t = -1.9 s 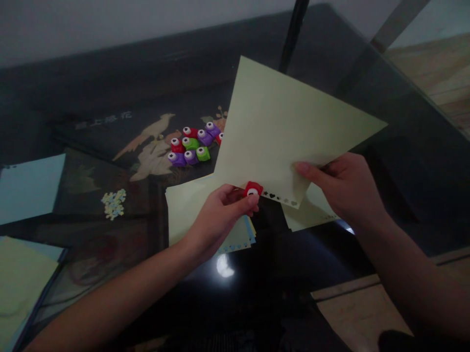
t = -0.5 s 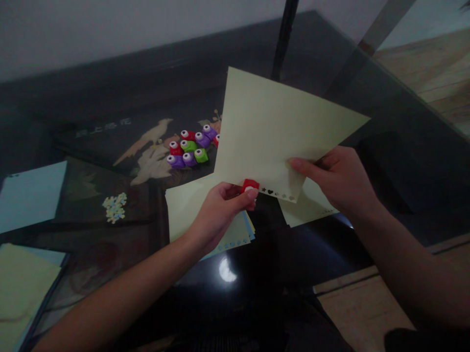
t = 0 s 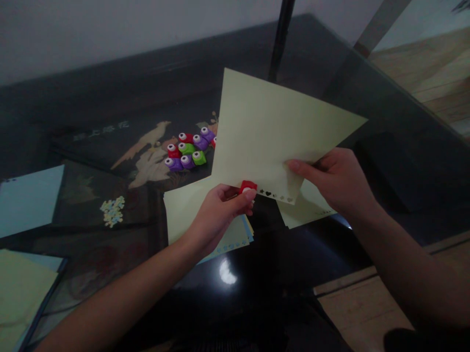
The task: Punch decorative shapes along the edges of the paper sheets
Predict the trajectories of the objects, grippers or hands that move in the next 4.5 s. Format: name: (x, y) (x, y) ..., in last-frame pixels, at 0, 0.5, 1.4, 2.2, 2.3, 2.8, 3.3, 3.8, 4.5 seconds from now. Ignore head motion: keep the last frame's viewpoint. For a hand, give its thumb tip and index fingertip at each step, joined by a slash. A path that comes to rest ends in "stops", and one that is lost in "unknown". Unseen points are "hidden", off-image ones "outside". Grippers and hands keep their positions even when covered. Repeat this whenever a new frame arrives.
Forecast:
left hand: (258, 190)/(251, 195) (259, 189)/(250, 193) (259, 190)/(251, 194) (257, 187)/(248, 186) (257, 187)/(248, 186) (257, 188)/(248, 185) (258, 192)/(247, 188) (259, 194)/(250, 193) (267, 195)/(263, 196)
right hand: (285, 164)/(286, 169) (284, 164)/(290, 172) (284, 166)/(291, 174) (284, 166)/(291, 175) (285, 165)/(293, 175) (286, 165)/(293, 176) (286, 166)/(290, 173) (286, 168)/(291, 175) (289, 164)/(290, 167)

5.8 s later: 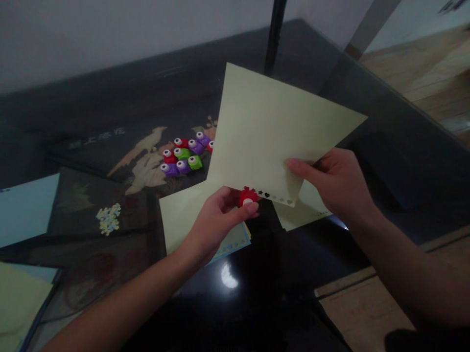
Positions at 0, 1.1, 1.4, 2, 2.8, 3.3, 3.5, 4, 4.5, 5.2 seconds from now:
pale green paper sheet: (269, 134) (306, 106) (360, 79) (367, 71) (360, 73) (359, 75) (361, 74) (302, 113) (280, 139) (268, 186)
red craft punch: (248, 199) (248, 193) (239, 176) (244, 149) (248, 155) (249, 148) stops
left hand: (262, 202)/(252, 196) (254, 198)/(251, 183) (237, 168)/(243, 161) (244, 159)/(246, 138) (254, 156)/(237, 150) (248, 154)/(244, 143) (251, 151)/(244, 141) (264, 179)/(261, 174) (252, 179)/(253, 178) (263, 195)/(270, 196)
right hand: (283, 164)/(285, 164) (308, 142)/(309, 137) (351, 116)/(350, 113) (356, 114)/(349, 118) (356, 116)/(348, 122) (348, 121)/(344, 122) (349, 119)/(344, 120) (313, 142)/(307, 141) (291, 158)/(285, 165) (275, 199)/(273, 193)

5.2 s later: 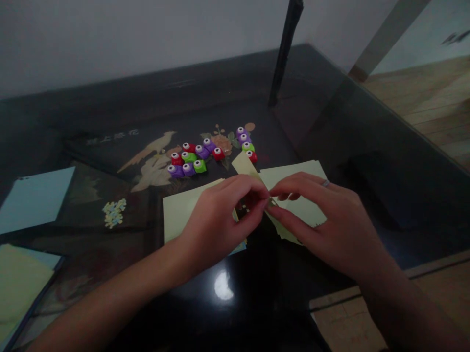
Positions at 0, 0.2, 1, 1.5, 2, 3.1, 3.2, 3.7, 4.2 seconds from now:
pale green paper sheet: (264, 193) (262, 191) (263, 194) (267, 191) (270, 186) (270, 190) (269, 188) (243, 202) (264, 171)
left hand: (259, 200)/(266, 202) (259, 202)/(265, 203) (263, 203)/(265, 207) (262, 200)/(263, 204) (239, 204)/(241, 207) (212, 159)/(213, 176) (206, 148)/(214, 178) (221, 183)/(213, 188) (234, 170)/(236, 156)
right hand: (270, 205)/(269, 199) (279, 202)/(274, 206) (278, 203)/(276, 213) (279, 199)/(280, 210) (285, 186)/(283, 194) (282, 192)/(275, 194) (279, 199)/(271, 202) (289, 180)/(281, 183) (297, 165)/(303, 151)

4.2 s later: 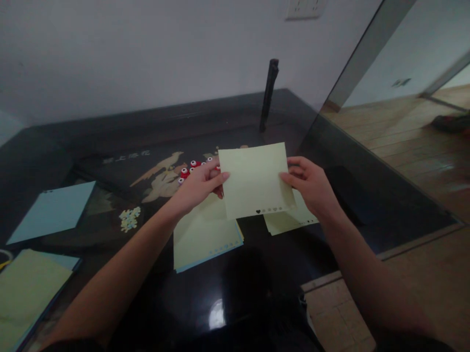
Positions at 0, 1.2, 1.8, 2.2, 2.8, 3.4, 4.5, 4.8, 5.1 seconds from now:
pale green paper sheet: (255, 180) (288, 202) (288, 203) (285, 204) (287, 201) (283, 198) (269, 203) stops
left hand: (233, 178)/(234, 169) (289, 234)/(297, 218) (287, 230)/(293, 218) (286, 227)/(292, 220) (286, 228)/(292, 219) (285, 223)/(290, 214) (189, 221)/(183, 200) stops
right hand: (278, 175)/(283, 165) (292, 178)/(289, 175) (276, 179)/(274, 177) (263, 180)/(261, 181) (292, 169)/(289, 172) (284, 170)/(281, 173) (223, 210)/(221, 189) (224, 209)/(220, 192) (224, 198)/(224, 199)

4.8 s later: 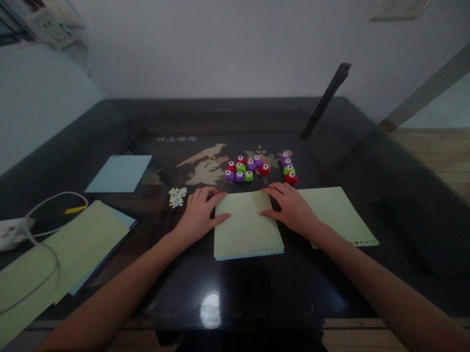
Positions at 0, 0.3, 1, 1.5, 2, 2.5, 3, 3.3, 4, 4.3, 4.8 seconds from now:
pale green paper sheet: (247, 223) (246, 221) (249, 218) (258, 221) (267, 218) (282, 197) (302, 191) (307, 191) (311, 188) (321, 182) (332, 168)
purple craft punch: (239, 176) (239, 176) (239, 176) (239, 176) (239, 176) (239, 176) (239, 176) (238, 176) (246, 166) (271, 194) (295, 212)
left hand: (227, 214)/(226, 194) (228, 213)/(227, 192) (228, 206)/(226, 204) (234, 214)/(230, 225) (236, 215)/(225, 233) (228, 200)/(230, 208) (232, 168)/(235, 166) (240, 181)/(239, 172) (248, 174)/(247, 156) (277, 206)/(277, 186) (303, 221)/(300, 208)
right hand: (262, 211)/(262, 192) (266, 199)/(266, 200) (273, 194)/(278, 194) (278, 220)/(273, 220) (282, 214)/(278, 212) (297, 201)/(292, 198) (317, 195)/(313, 194) (320, 195)/(316, 192) (324, 194)/(321, 190) (331, 189)/(332, 189) (341, 184)/(344, 186)

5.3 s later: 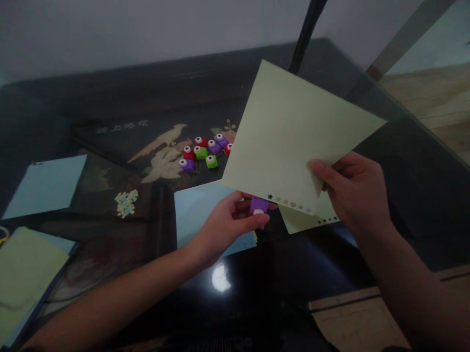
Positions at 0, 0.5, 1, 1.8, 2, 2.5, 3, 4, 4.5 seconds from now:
pale green paper sheet: (292, 137) (289, 137) (286, 140) (278, 150) stops
left hand: (272, 218)/(264, 203) (275, 221)/(265, 204) (274, 223)/(270, 207) (273, 219)/(261, 215) (272, 218)/(262, 212) (271, 214)/(261, 214) (270, 213)/(259, 214) (271, 212)/(260, 213) (271, 212)/(262, 209)
right hand: (307, 164)/(310, 166) (306, 165)/(310, 172) (308, 168)/(315, 174) (299, 171)/(302, 170) stops

